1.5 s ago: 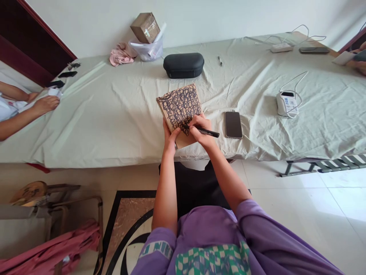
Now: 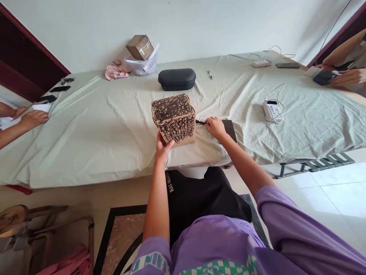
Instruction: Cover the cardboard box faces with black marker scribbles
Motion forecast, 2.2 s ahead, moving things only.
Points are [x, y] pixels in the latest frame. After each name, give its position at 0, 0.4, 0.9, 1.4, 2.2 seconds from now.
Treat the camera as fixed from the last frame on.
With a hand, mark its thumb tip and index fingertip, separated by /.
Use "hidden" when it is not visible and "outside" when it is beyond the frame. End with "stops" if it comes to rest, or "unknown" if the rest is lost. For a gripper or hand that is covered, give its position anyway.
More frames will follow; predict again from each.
black marker pen: [204, 123] [200, 121] [198, 119] [200, 122] [200, 122]
left hand: [175, 140]/[163, 127] [175, 141]/[160, 126] [174, 141]/[160, 126] [174, 141]/[163, 128] [158, 118]/[144, 98]
right hand: [206, 124]/[204, 124] [200, 123]/[198, 122] [197, 119]/[196, 116] [220, 133]/[230, 126] [220, 133]/[229, 127]

